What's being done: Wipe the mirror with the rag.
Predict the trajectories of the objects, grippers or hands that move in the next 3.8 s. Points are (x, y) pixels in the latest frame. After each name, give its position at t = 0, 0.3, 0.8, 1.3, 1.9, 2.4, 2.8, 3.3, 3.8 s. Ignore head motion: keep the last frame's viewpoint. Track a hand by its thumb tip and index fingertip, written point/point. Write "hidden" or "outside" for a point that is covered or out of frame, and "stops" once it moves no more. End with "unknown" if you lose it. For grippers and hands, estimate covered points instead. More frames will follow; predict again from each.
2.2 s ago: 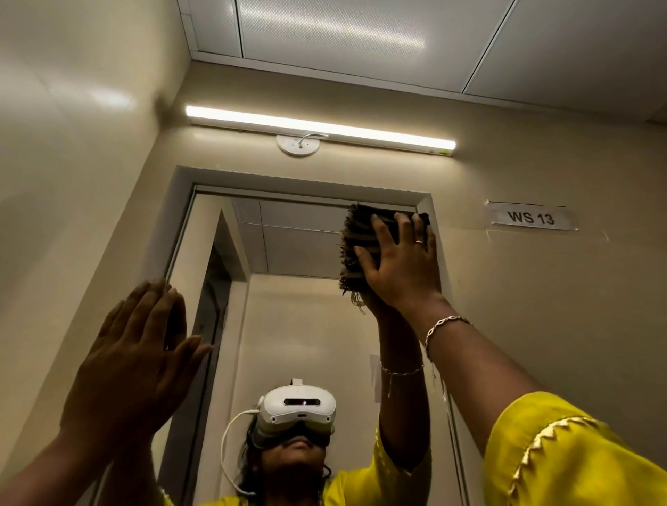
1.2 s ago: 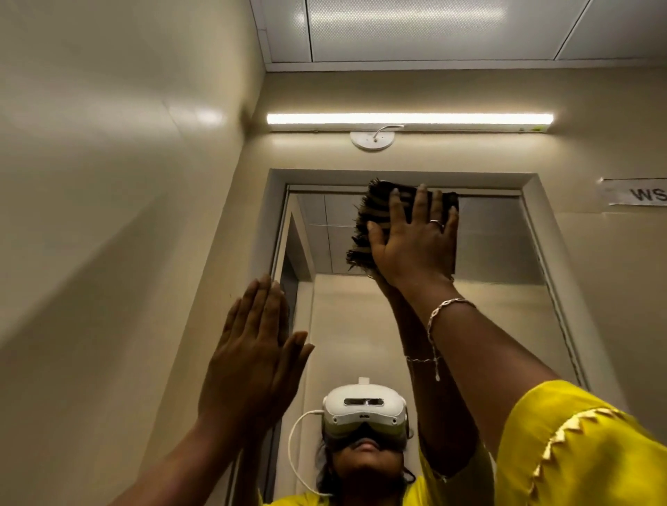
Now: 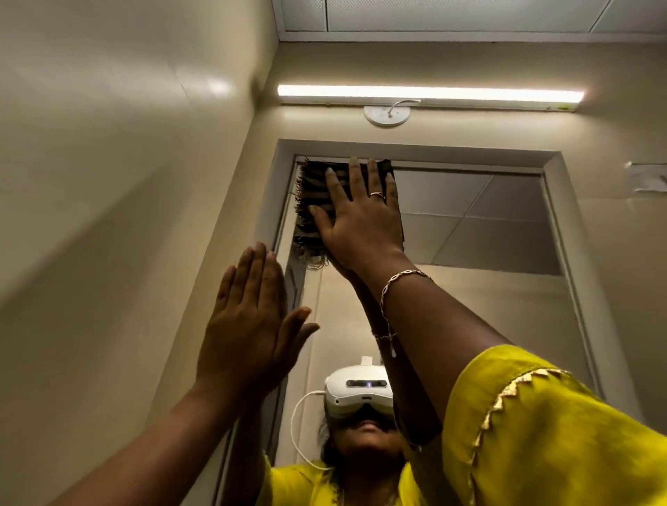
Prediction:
dark striped fringed rag: (346, 209) (411, 215) (510, 215) (481, 220) (322, 226) (345, 238) (429, 247) (523, 249) (504, 262)
left hand: (312, 301)/(267, 259) (322, 310)/(272, 258) (289, 331)/(254, 279) (331, 304)/(279, 257) (311, 293)/(266, 251) (318, 297)/(262, 250) (325, 300)/(267, 251) (306, 323)/(267, 266) (338, 314)/(272, 250)
right hand: (313, 204)/(328, 162) (383, 211)/(396, 169) (484, 212)/(495, 170) (447, 215)/(471, 178) (285, 219)/(305, 178) (312, 234)/(328, 189) (400, 246)/(411, 201) (495, 242)/(509, 199) (468, 254)/(494, 210)

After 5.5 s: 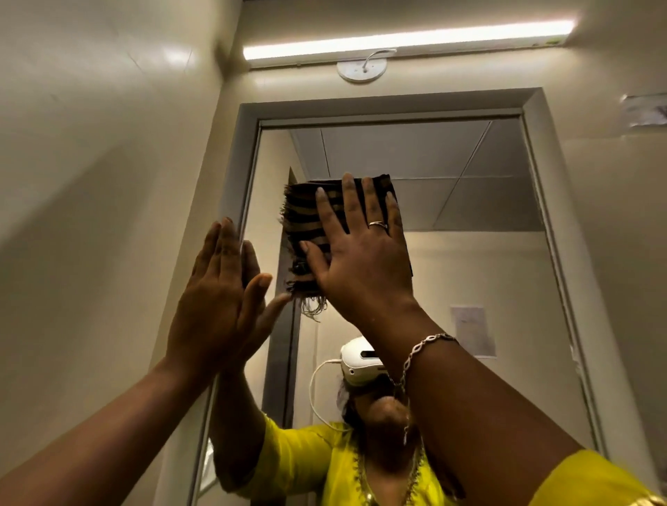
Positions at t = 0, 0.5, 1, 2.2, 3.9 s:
dark striped fringed rag: (344, 236) (481, 236) (486, 239) (309, 262) (315, 311)
right hand: (306, 237)/(321, 180) (447, 234)/(458, 179) (448, 232)/(474, 187) (270, 263)/(291, 210) (272, 312)/(307, 260)

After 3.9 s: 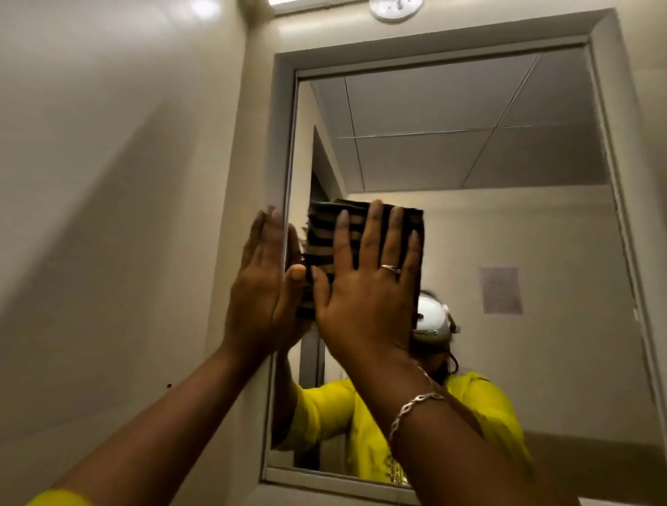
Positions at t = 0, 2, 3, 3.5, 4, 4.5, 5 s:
dark striped fringed rag: (363, 261) (517, 328) (343, 351) (494, 377) (581, 380) (557, 397) (379, 405)
left hand: (301, 256)/(273, 209) (323, 321)/(279, 256) (290, 314)/(260, 258) (250, 348)/(227, 281) (263, 371)/(229, 309) (320, 369)/(270, 305) (295, 364)/(260, 298)
right hand: (322, 263)/(352, 212) (469, 327)/(504, 272) (314, 364)/(320, 304) (459, 381)/(465, 317) (528, 379)/(541, 312) (499, 394)/(532, 328) (332, 415)/(357, 343)

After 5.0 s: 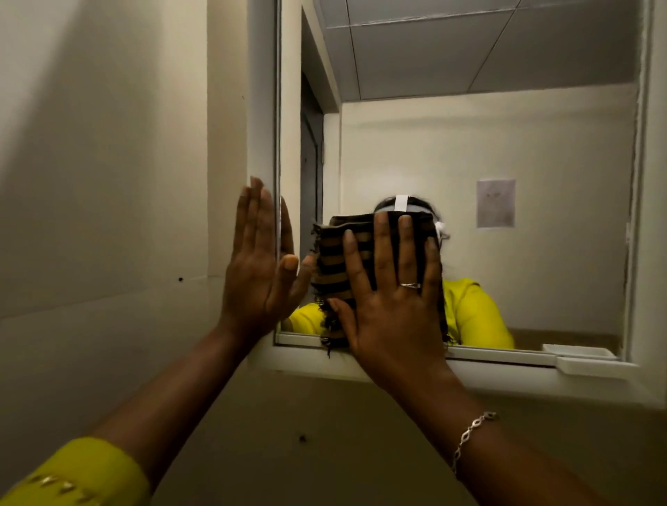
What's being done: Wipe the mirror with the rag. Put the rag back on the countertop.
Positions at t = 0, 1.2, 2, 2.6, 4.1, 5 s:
dark striped fringed rag: (377, 280) (361, 337) (503, 363) (586, 369) outside outside
left hand: (298, 239)/(259, 187) (308, 251)/(260, 203) (372, 313)/(319, 243) (501, 382)/(487, 298) outside outside
right hand: (334, 290)/(357, 226) (357, 351)/(311, 347) (514, 373)/(454, 361) (599, 373)/(536, 348) outside outside

